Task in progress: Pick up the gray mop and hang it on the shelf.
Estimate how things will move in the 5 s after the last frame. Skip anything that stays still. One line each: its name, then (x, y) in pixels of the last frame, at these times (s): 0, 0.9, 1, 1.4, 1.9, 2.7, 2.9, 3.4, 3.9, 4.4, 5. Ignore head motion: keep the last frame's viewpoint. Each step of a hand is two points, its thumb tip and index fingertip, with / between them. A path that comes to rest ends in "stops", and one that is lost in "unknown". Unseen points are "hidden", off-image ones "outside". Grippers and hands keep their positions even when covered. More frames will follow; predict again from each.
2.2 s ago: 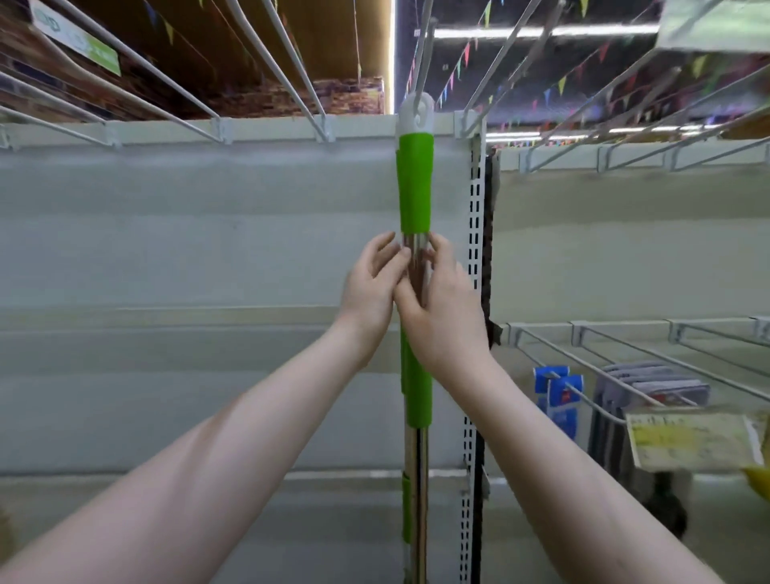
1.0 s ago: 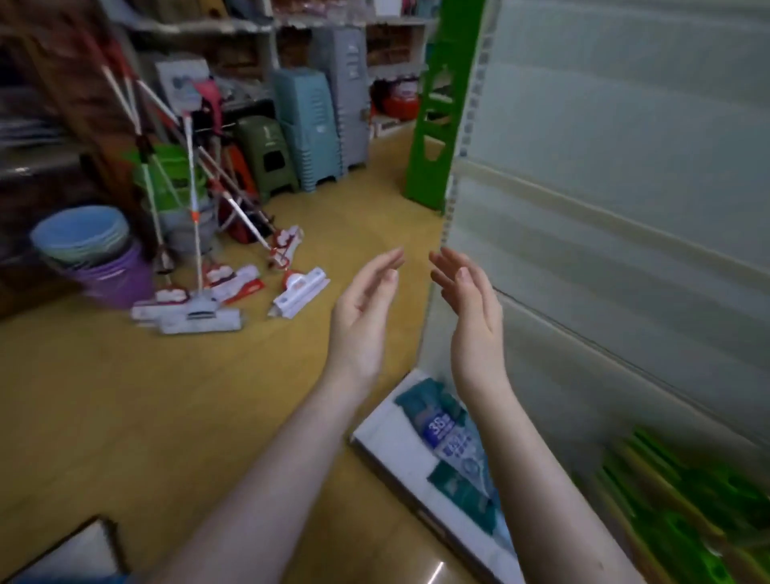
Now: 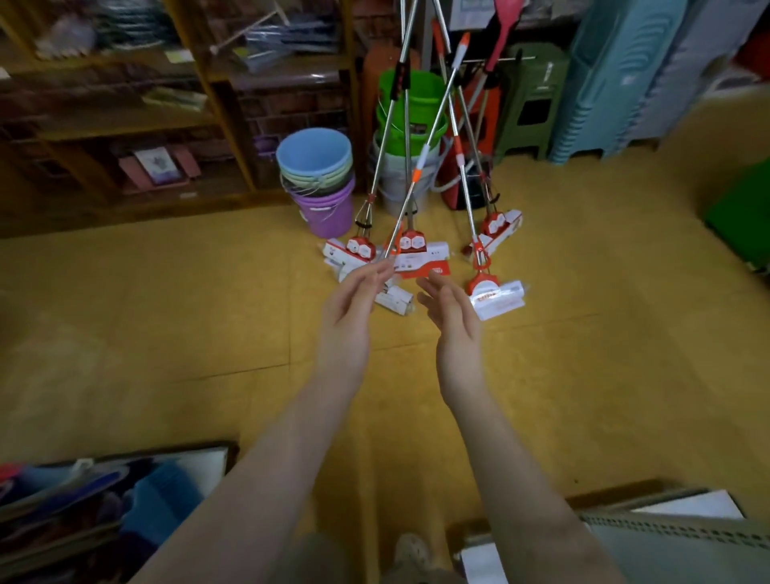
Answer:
gray mop with orange tip: (420, 166) (420, 166) (420, 166) (420, 166) (420, 166) (420, 166) (411, 176) (403, 161) (408, 109) (439, 26) outside
left hand: (373, 271)/(398, 258) (337, 108)/(348, 109) (350, 101)/(361, 102) (395, 70)/(402, 69) (417, 123)/(418, 124) (422, 133)/(430, 139) (417, 138)/(425, 143) (407, 112)/(414, 119) (413, 42)/(422, 50) outside outside
right hand: (441, 285)/(424, 270) (394, 127)/(383, 121) (404, 117)/(395, 116) (433, 87)/(425, 86) (434, 125)/(428, 124) (428, 128)/(424, 138) (421, 132)/(413, 136) (407, 114)/(400, 122) (413, 42)/(405, 58) outside outside

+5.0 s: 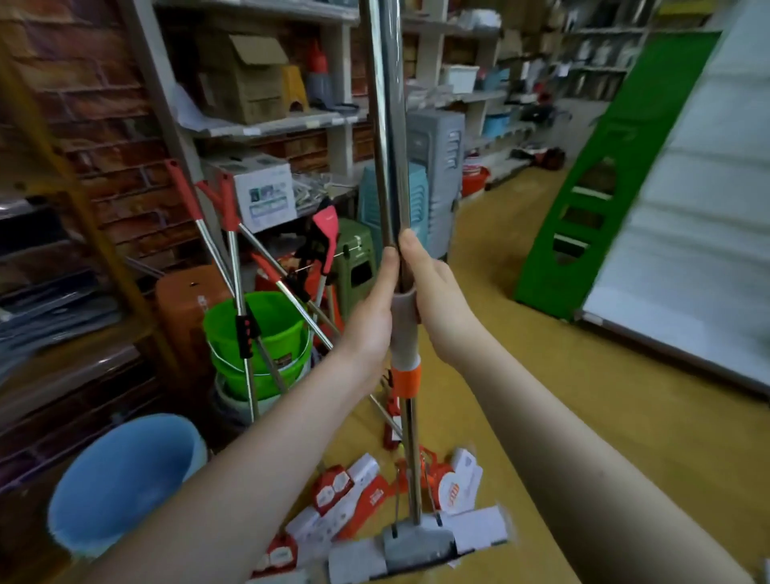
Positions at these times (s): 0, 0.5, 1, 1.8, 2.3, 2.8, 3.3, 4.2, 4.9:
gray mop with orange tip: (405, 331) (515, 465) outside hidden hidden hidden hidden hidden hidden
left hand: (401, 250)/(438, 271) (550, 391)/(569, 358) unknown
right hand: (396, 230)/(377, 274) (560, 334)/(487, 366) unknown

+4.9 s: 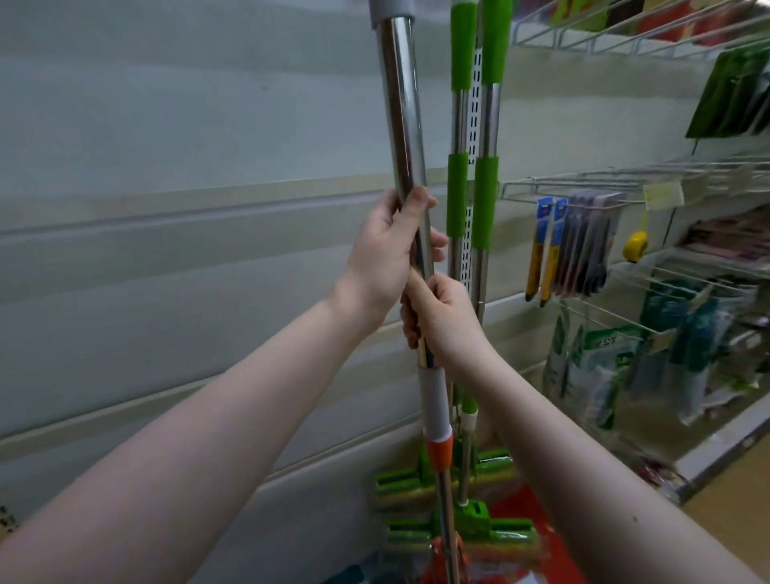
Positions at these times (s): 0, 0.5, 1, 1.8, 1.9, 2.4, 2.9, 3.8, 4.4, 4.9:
gray mop with orange tip: (434, 400) (424, 366) (419, 361) (441, 300) (442, 295) (471, 230) (492, 198) (517, 187) (508, 187) (476, 201)
left hand: (420, 186)/(436, 204) (448, 145)/(455, 160) (450, 170)/(446, 151) (412, 81)/(412, 128) (433, 47)/(423, 95) outside outside outside outside outside
right hand: (395, 263)/(407, 297) (441, 220)/(419, 196) (421, 114)/(408, 110) (438, 32)/(428, 67) (435, 24)/(430, 64) outside outside outside outside outside

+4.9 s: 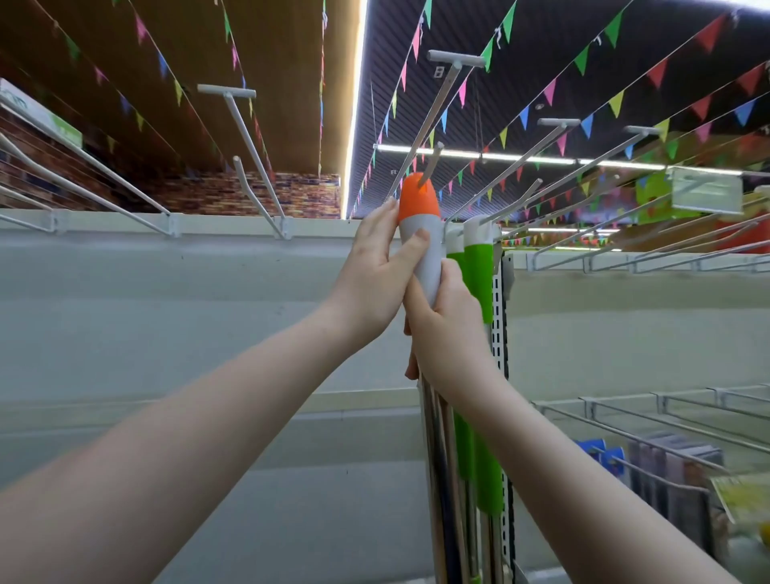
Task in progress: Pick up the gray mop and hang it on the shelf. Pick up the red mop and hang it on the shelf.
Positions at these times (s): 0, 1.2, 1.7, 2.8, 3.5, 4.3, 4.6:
gray mop with orange tip: (443, 470) (392, 484) (384, 557) (384, 557) hidden hidden hidden
left hand: (421, 223)/(415, 191) (383, 328)/(390, 338) (372, 362)/(370, 349) outside unknown
right hand: (405, 258)/(409, 281) (380, 336)/(381, 344) (367, 375)/(381, 365) outside unknown

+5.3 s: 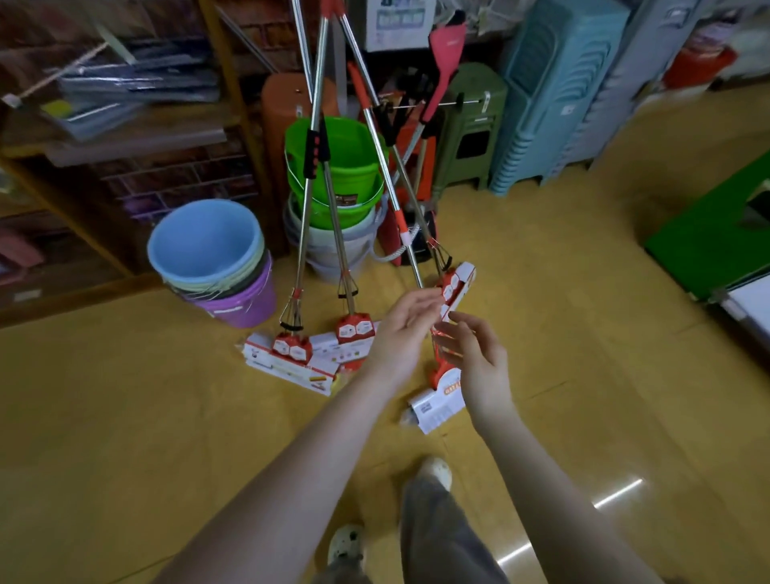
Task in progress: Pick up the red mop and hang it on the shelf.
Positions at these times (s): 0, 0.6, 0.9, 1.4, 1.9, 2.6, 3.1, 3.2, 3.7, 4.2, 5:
red-handled mop: (402, 226) (402, 226) (402, 226) (402, 226) (411, 228) (462, 239) (545, 235) (566, 229) (626, 238) (687, 442) hidden
left hand: (440, 300)/(449, 289) (435, 181)/(445, 174) (410, 163)/(412, 164) (386, 169)/(380, 178) (390, 165)/(405, 176) (460, 169)/(463, 186) (585, 146)/(596, 163) (626, 133)/(632, 153) (755, 94)/(750, 129) outside unknown
right hand: (460, 320)/(446, 311) (466, 183)/(456, 182) (442, 163)/(434, 160) (408, 185)/(404, 191) (404, 179)/(399, 185) (461, 170)/(456, 179) (586, 146)/(575, 157) (624, 132)/(609, 149) (757, 88)/(709, 121) outside unknown

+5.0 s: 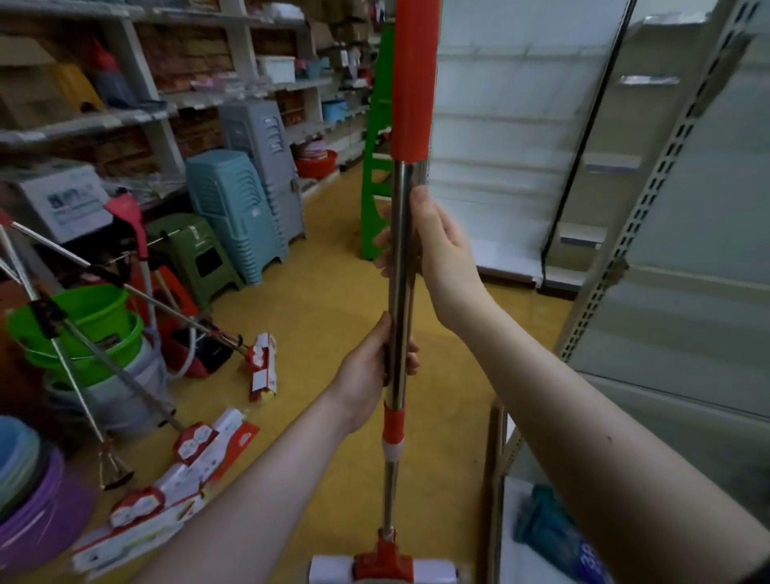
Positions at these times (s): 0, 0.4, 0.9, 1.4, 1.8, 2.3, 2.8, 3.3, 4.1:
red-handled mop: (393, 424) (489, 552) outside outside hidden hidden hidden hidden hidden
left hand: (393, 313)/(420, 340) (494, 391)/(514, 439) (716, 393)/(757, 412) unknown
right hand: (414, 190)/(381, 212) (532, 201)/(474, 245) outside unknown

